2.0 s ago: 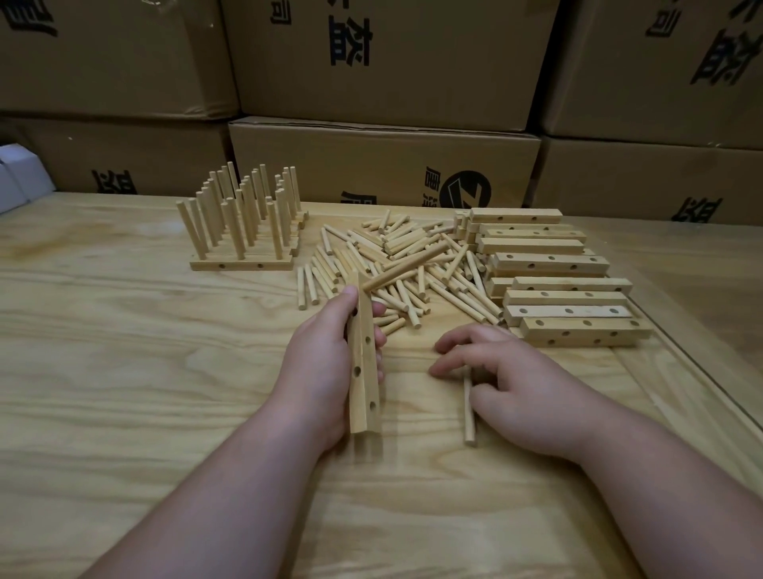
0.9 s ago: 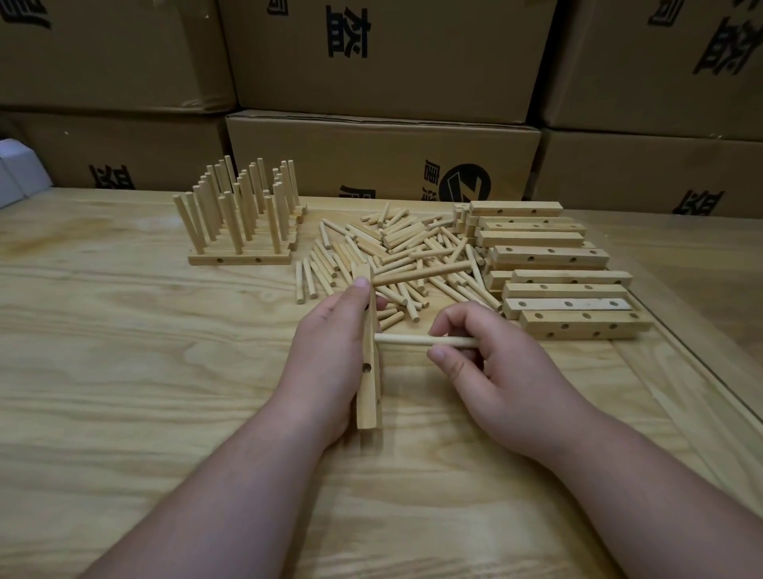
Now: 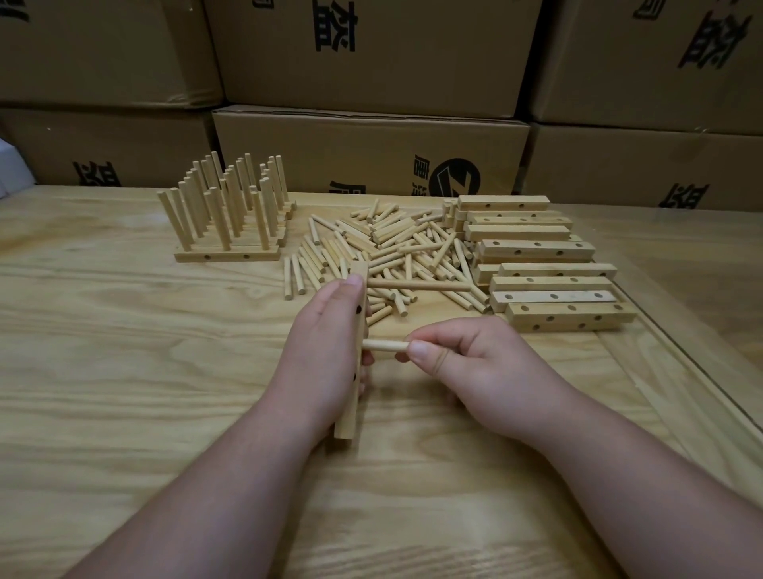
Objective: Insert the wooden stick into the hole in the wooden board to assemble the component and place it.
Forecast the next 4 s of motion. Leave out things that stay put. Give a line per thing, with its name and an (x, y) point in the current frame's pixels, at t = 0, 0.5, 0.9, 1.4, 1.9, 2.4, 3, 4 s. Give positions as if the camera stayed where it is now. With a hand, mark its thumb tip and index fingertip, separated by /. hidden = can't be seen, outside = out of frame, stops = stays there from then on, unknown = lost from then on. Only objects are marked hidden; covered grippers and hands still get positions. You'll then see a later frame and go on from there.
wooden bar with holes and a peg: (354, 353) (339, 340) (346, 337) (353, 336) (349, 329) (341, 328) stops
pale wooden stick: (403, 346) (400, 312) (404, 311) (413, 317) (400, 306) (394, 298) (391, 301) (380, 287)
tan wooden stick: hidden hidden hidden (389, 385) (399, 362) (423, 336) (420, 341) (406, 344)
left hand: (350, 269)/(379, 307) (319, 265)/(360, 287) (315, 265)/(358, 284) (325, 267)/(365, 288) (316, 256)/(358, 263) (310, 260)/(355, 264) (304, 264)/(349, 281) (287, 264)/(341, 269)
right hand: (407, 344)/(396, 359) (479, 280)/(433, 297) (465, 293)/(427, 321) (394, 372)/(398, 363) (409, 355)/(405, 361) (439, 321)/(438, 279) (436, 326)/(433, 270) (421, 339)/(423, 335)

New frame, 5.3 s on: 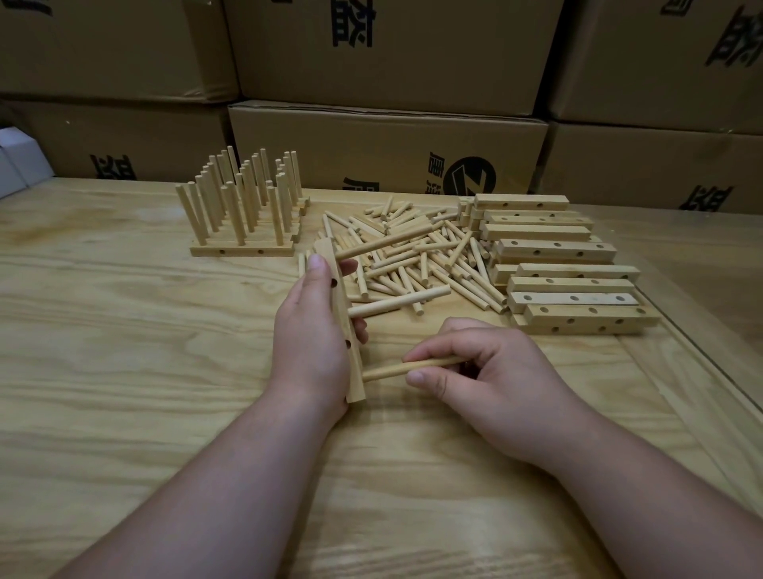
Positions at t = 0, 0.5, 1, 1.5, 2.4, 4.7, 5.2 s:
wooden bar with holes and a peg: (341, 320) (332, 318) (339, 319) (346, 320) (347, 320) (229, 257) (234, 257)
pale wooden stick: (399, 302) (391, 298) (400, 304) (407, 306) (409, 306) (230, 221) (229, 219)
tan wooden stick: (412, 368) (409, 368) (410, 369) (412, 371) (413, 372) (274, 223) (267, 222)
right hand: (408, 376)/(401, 362) (399, 374)/(392, 369) (404, 376)/(394, 372) (406, 375)/(394, 372) (407, 377)/(392, 375) (270, 252)/(285, 257) (299, 238)/(306, 262)

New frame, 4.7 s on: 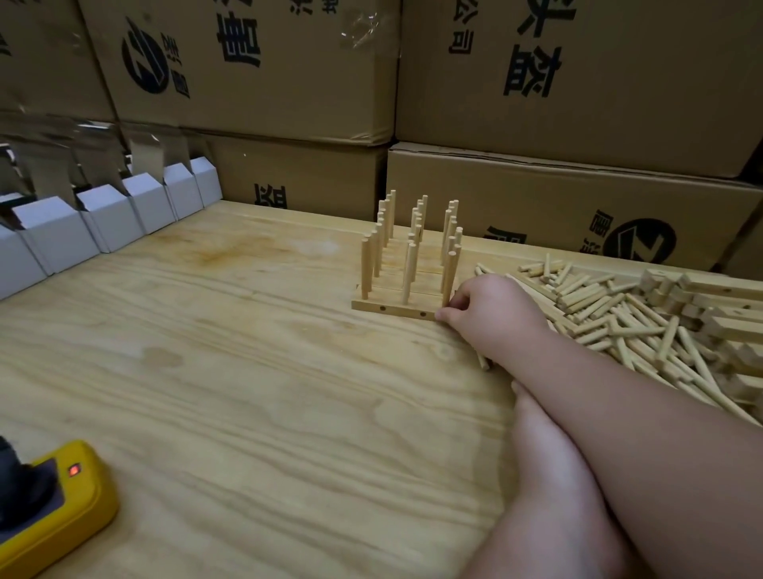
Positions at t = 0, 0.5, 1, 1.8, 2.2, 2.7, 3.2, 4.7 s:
wooden bar with holes: outside outside outside outside outside outside (719, 460) (573, 415)
right hand: (438, 309)/(450, 316) (501, 312)/(501, 338) (723, 463)/(697, 437) outside outside outside outside (738, 448)/(707, 423)

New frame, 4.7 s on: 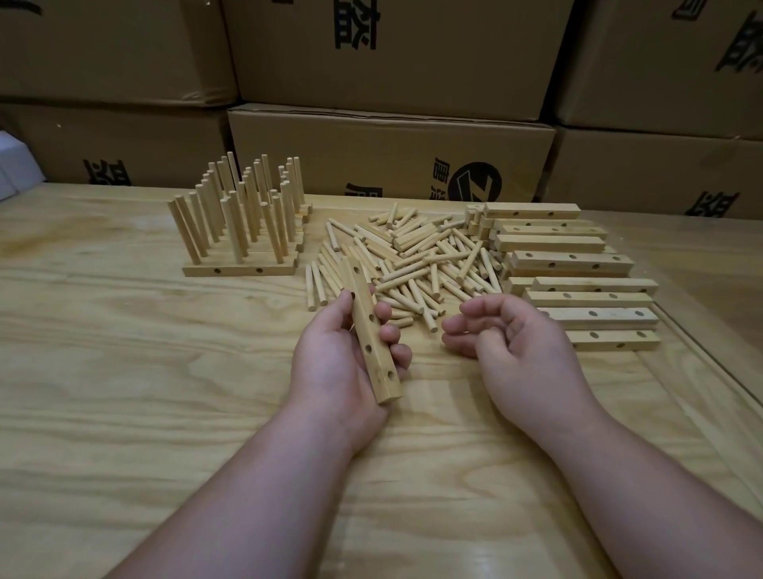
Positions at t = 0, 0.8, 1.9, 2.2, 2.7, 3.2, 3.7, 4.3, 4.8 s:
wooden bar with holes: (370, 331) (371, 330) (409, 364) (404, 369) (402, 366) (386, 347) stops
round wooden stick: hidden (440, 316) (453, 292) (454, 298) (454, 297) (398, 249) (381, 245) stops
left hand: (357, 291)/(382, 285) (359, 290)/(386, 286) (399, 293)/(406, 287) (395, 294)/(413, 304) (401, 291)/(408, 298) (382, 289)/(410, 294) (368, 287)/(393, 281) stops
right hand: (488, 330)/(462, 314) (462, 340)/(457, 334) (494, 296)/(485, 281) (496, 294)/(484, 284) (492, 289)/(483, 287) (486, 299)/(475, 281) (412, 348)/(427, 292) (418, 349)/(429, 308) (435, 344)/(439, 346)

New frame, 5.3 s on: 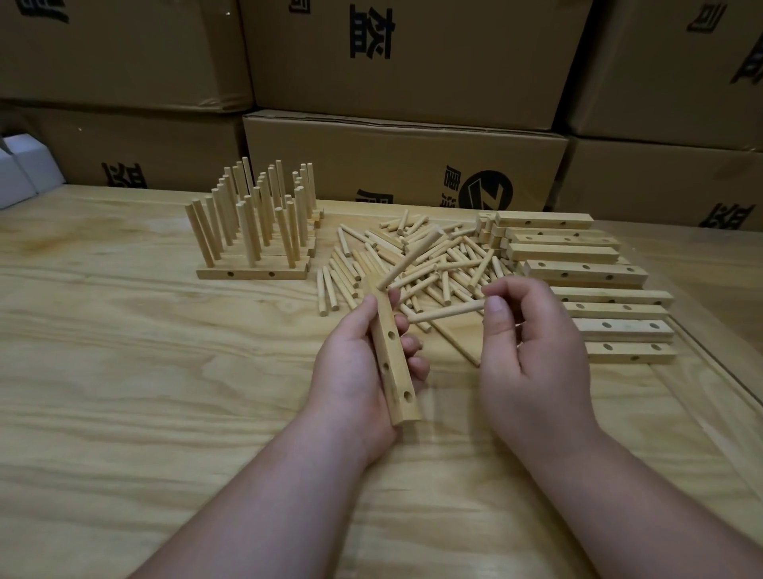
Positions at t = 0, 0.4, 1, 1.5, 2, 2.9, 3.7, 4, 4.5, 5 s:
round wooden stick: (409, 259) (430, 267) (420, 261) (430, 267) (416, 266) (428, 269) (429, 273) (442, 275) (446, 278) (440, 275)
round wooden stick: (448, 312) (440, 322) (439, 312) (447, 316) (435, 316) (447, 319) (445, 327) (455, 333) stops
left hand: (383, 292)/(408, 292) (390, 290)/(409, 290) (378, 287)/(413, 287) (379, 292)/(415, 294) (369, 292)/(406, 295) (379, 293)/(413, 298) (378, 294)/(410, 299) (387, 296)/(421, 298) stops
right hand: (494, 302)/(481, 295) (488, 308)/(474, 296) (472, 312)/(470, 269) (483, 303)/(480, 269) (488, 302)/(472, 317) (495, 289)/(487, 309) (485, 310)/(465, 317) (497, 316)/(470, 325) (503, 322)/(471, 330) (502, 322)/(471, 331)

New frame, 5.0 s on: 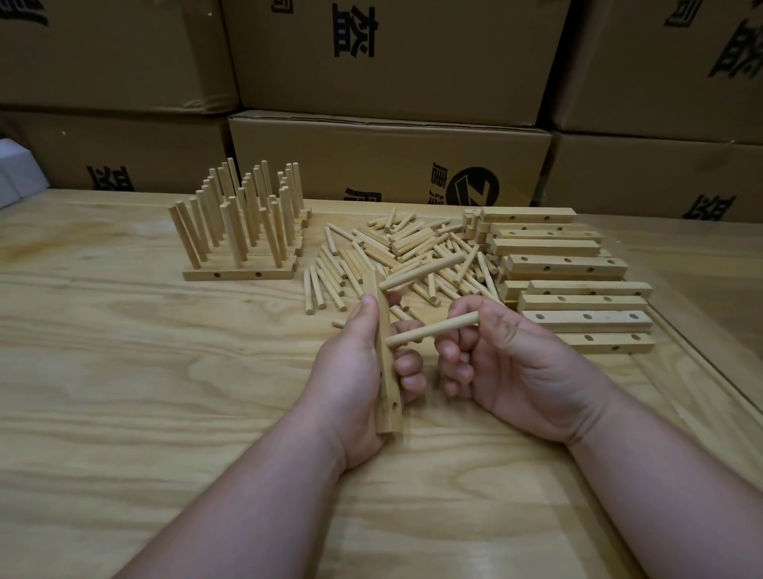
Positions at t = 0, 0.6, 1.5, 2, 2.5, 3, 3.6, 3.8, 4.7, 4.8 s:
wooden bar with holes: (383, 352) (363, 343) (352, 323) (354, 322) (354, 322) (357, 323) (358, 322) (357, 322) (366, 321) (371, 321)
round wooden stick: (422, 271) (346, 250) (352, 232) (361, 231) (362, 232) (378, 238) (383, 239) (386, 242) (409, 250) (416, 251)
round wooden stick: (433, 330) (365, 301) (379, 277) (391, 282) (390, 282) (402, 290) (403, 290) (405, 293) (420, 307) (426, 310)
round wooden stick: hidden (435, 335) (439, 287) (431, 347) (412, 346) (416, 346) (412, 348) (421, 352) (420, 371) (424, 372)
left hand: (372, 291)/(406, 296) (350, 307)/(380, 303) (333, 280)/(364, 275) (333, 277)/(363, 269) (332, 276)/(363, 266) (340, 274)/(371, 266) (342, 271)/(374, 269) (342, 271)/(374, 269) (354, 268)/(389, 267) (352, 270)/(394, 267)
right hand: (477, 315)/(451, 325) (455, 304)/(458, 334) (474, 301)/(462, 307) (475, 319)/(452, 323) (443, 324)/(434, 327) (428, 343)/(425, 335) (460, 316)/(418, 323) (433, 332)/(416, 339) (397, 384)/(394, 371) (398, 383)/(396, 373)

